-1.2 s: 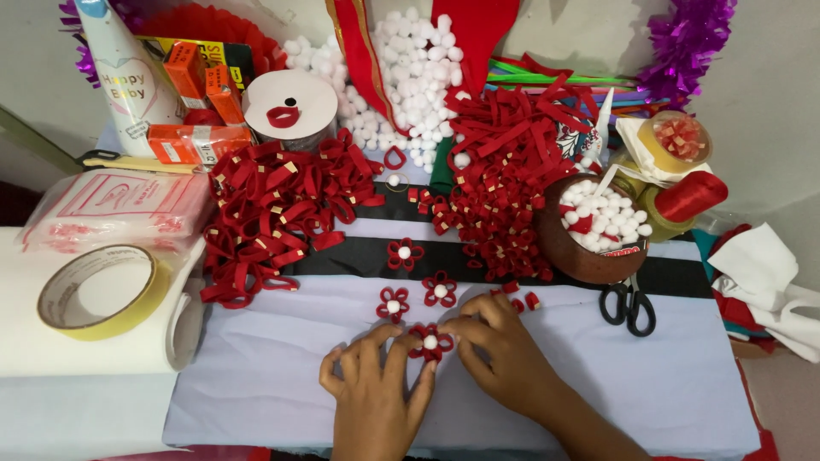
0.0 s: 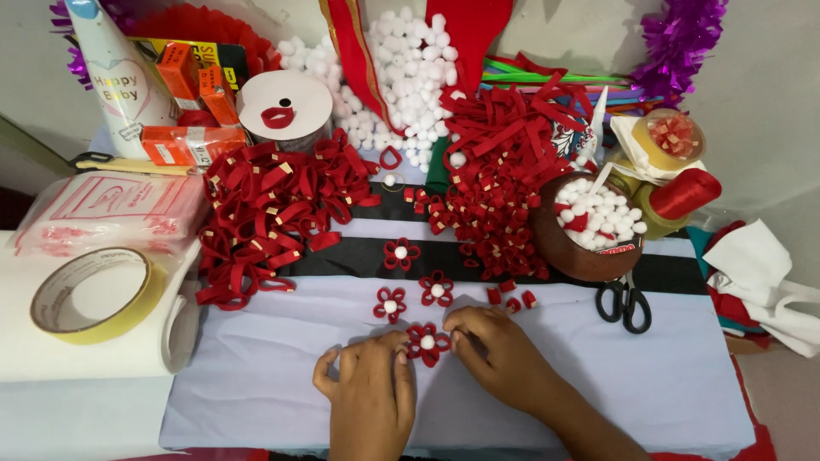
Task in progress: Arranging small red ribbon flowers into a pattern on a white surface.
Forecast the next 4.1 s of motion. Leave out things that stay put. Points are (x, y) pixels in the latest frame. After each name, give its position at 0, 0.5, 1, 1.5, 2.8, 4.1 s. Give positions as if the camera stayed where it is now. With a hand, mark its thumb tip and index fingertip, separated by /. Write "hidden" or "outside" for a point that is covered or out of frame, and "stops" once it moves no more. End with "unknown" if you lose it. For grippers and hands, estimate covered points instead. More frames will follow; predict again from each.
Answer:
left hand: (398, 359)/(408, 345) (400, 358)/(409, 342) (420, 362)/(417, 333) (417, 359)/(413, 335) (406, 356)/(406, 326) (446, 234)/(454, 217)
right hand: (453, 334)/(446, 340) (453, 334)/(444, 338) (433, 354)/(427, 328) (432, 340)/(431, 326) (459, 332)/(432, 334) (537, 274)/(537, 266)

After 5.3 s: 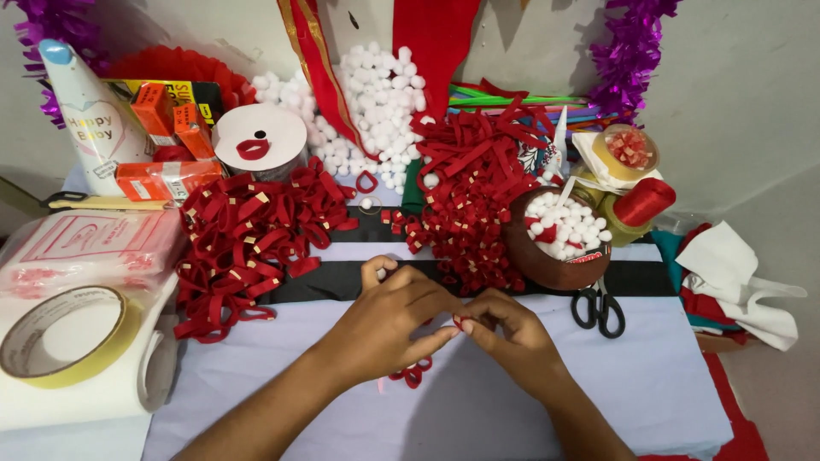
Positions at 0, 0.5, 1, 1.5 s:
left hand: (457, 329)/(458, 313) (448, 311)/(444, 314) (460, 331)/(454, 311) (458, 324)/(452, 307)
right hand: (465, 323)/(458, 323) (469, 326)/(470, 304) (473, 323)/(467, 311) (472, 321)/(471, 301)

